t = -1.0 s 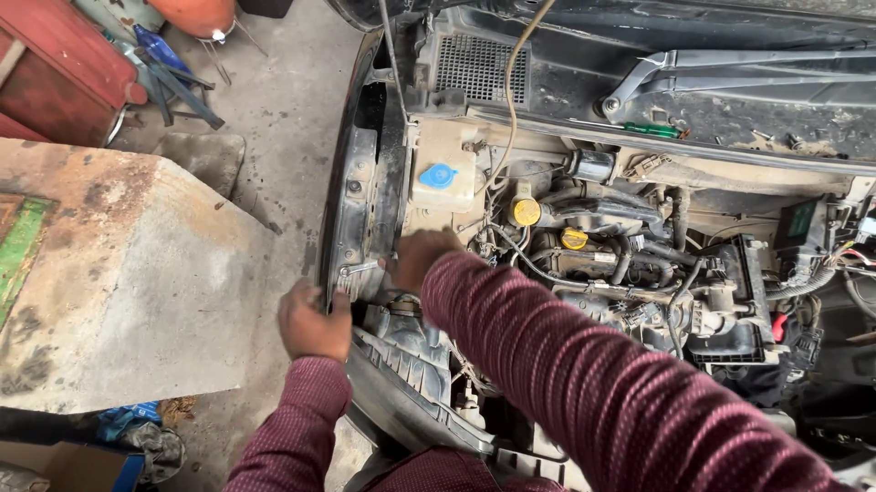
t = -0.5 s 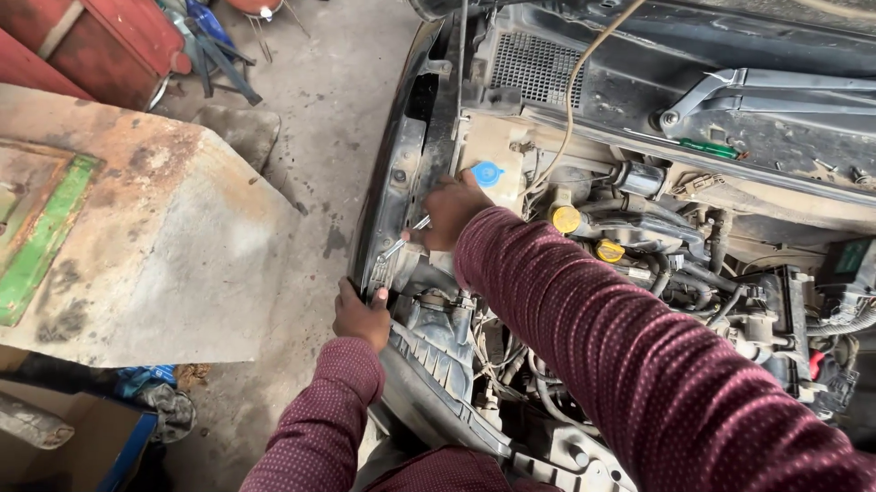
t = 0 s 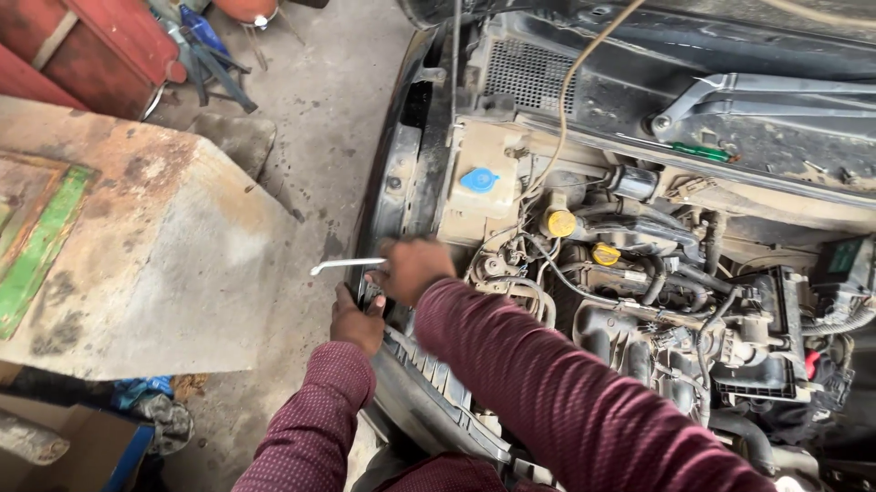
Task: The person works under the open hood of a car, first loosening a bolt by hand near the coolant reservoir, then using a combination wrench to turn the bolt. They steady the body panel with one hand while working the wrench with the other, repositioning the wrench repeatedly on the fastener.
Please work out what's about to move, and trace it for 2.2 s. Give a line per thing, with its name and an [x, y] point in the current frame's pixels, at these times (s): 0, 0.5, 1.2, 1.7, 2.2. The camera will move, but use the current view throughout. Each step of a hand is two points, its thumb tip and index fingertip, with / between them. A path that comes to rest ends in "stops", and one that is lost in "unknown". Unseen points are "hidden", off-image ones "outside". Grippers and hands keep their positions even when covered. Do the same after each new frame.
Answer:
right hand: [365, 279]/[386, 254] [375, 274]/[385, 248] [382, 274]/[383, 258] [370, 284]/[392, 269] [388, 292]/[386, 254]

